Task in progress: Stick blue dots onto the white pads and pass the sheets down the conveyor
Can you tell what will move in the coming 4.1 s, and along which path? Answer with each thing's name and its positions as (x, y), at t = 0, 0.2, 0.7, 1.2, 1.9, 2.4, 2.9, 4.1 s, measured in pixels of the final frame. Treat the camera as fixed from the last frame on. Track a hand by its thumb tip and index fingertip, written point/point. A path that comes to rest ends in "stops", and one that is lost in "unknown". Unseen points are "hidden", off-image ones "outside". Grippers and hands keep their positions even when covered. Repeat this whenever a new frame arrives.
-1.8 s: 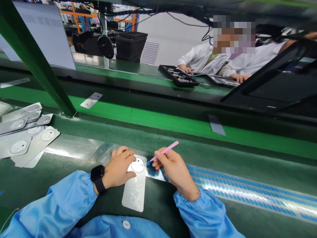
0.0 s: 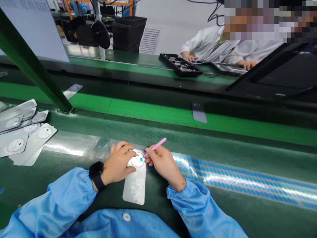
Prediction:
pink tweezers: (155, 147) (154, 147) (154, 147) (156, 145) (158, 144) (175, 105) hidden (147, 100)
silver sheet with round white pad: (135, 177) (134, 177) (135, 177) (135, 177) (128, 124) (75, 98) stops
silver sheet with round white pad: (199, 112) (199, 112) (199, 112) (199, 112) (199, 112) (175, 104) hidden hidden
blue dot sticker: (141, 160) (141, 160) (142, 160) (138, 140) (132, 112) (75, 92) stops
left hand: (132, 169)/(136, 158) (132, 169)/(136, 159) (131, 167)/(140, 164) (129, 167)/(138, 160) (121, 113)/(126, 109) (128, 159)/(132, 151) (124, 143)/(127, 139) (117, 138)/(116, 137)
right hand: (145, 148)/(146, 153) (145, 148)/(146, 153) (144, 149)/(145, 153) (145, 145)/(147, 150) (147, 143)/(149, 148) (169, 112)/(169, 114) unknown

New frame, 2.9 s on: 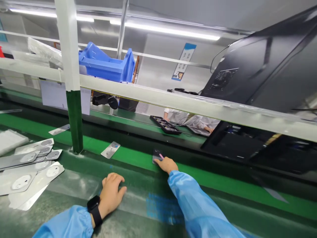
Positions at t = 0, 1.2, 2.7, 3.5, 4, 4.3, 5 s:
pink tweezers: hidden (143, 150) (155, 195) outside (171, 188) (162, 187) (161, 192)
silver sheet with round white pad: hidden hidden (137, 234) (138, 226) (135, 230) (133, 234) (131, 237)
left hand: (123, 190)/(125, 186) (119, 182)/(118, 181) (141, 226)/(145, 211) outside (135, 214)/(134, 201) (134, 233)/(135, 208) (132, 232)/(136, 212)

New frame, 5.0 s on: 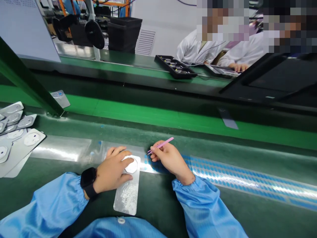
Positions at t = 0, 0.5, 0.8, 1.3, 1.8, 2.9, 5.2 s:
pink tweezers: (160, 145) (158, 145) (157, 150) (148, 151) (148, 151) (147, 151) hidden
silver sheet with round white pad: (127, 185) (128, 184) (127, 185) (127, 185) (127, 184) (128, 184) (111, 100)
blue dot sticker: hidden (146, 156) (141, 166) (134, 165) (134, 165) (135, 165) (121, 99)
left hand: (130, 177)/(134, 163) (128, 173)/(133, 161) (130, 175)/(133, 160) (130, 176)/(133, 161) (130, 176)/(132, 160) (128, 173)/(132, 168) outside
right hand: (148, 146)/(151, 150) (147, 146)/(150, 151) (145, 150)/(149, 156) (138, 152)/(140, 159) stops

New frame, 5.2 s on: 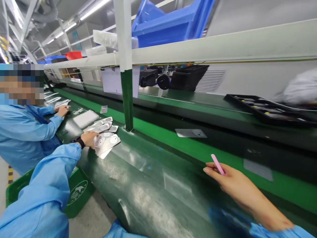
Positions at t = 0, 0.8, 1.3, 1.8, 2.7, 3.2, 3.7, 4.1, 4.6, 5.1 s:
pink tweezers: hidden (249, 212) (238, 209) (243, 211) (215, 204) (215, 204) (207, 218) (189, 226) (204, 217) (247, 155)
silver sheet with round white pad: (98, 141) (136, 169) (196, 214) (191, 228) (193, 225) (197, 225) (198, 224) (197, 222) (208, 225) (242, 145)
silver sheet with round white pad: (258, 164) (258, 164) (258, 164) (258, 164) (258, 164) (258, 164) (258, 164) (258, 164) (258, 164) (179, 131)
blue dot sticker: hidden hidden (214, 213) (216, 218) (198, 210) (203, 211) (202, 211) (201, 208) (207, 204) (246, 141)

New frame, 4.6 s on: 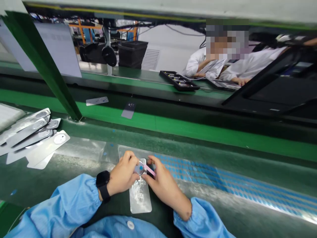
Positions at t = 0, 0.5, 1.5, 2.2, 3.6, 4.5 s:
pink tweezers: (148, 169) (167, 115) (173, 151) (162, 156) (145, 153) (145, 153)
silver sheet with round white pad: (140, 187) (155, 110) stops
silver sheet with round white pad: (129, 110) (124, 109) (121, 151) (133, 183) (131, 187) (131, 186)
blue dot sticker: (141, 168) (159, 106) stops
blue dot sticker: hidden hidden hidden (155, 171) (136, 167) (137, 167)
left hand: (136, 175)/(139, 166) (121, 111)/(118, 107) (112, 150)/(114, 147) (130, 176)/(133, 163) (134, 183)/(135, 165) (134, 183)/(136, 173)
right hand: (145, 175)/(142, 161) (161, 119)/(164, 119) (167, 146)/(162, 152) (155, 158)/(156, 160) (138, 155)/(140, 159) (138, 157)/(139, 160)

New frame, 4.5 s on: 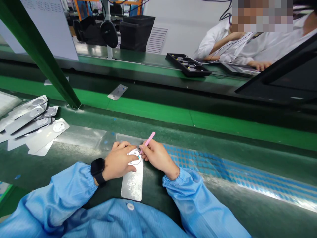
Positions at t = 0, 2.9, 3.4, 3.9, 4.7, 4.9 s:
pink tweezers: (147, 142) (176, 139) (172, 135) (171, 134) (160, 144) (159, 144)
silver sheet with round white pad: (132, 175) (143, 101) stops
silver sheet with round white pad: (49, 135) (43, 130) (138, 167) (138, 169) stops
blue dot sticker: (138, 157) (148, 98) stops
blue dot sticker: hidden hidden hidden (158, 144) (145, 156) (145, 155)
left hand: (135, 171)/(137, 162) (43, 116)/(40, 105) (139, 159)/(143, 153) (141, 168)/(138, 157) (144, 173)/(140, 156) (144, 173)/(140, 156)
right hand: (139, 146)/(141, 149) (166, 139)/(167, 143) (162, 134)/(163, 138) (160, 133)/(164, 139) (150, 143)/(150, 148) (150, 144)/(150, 148)

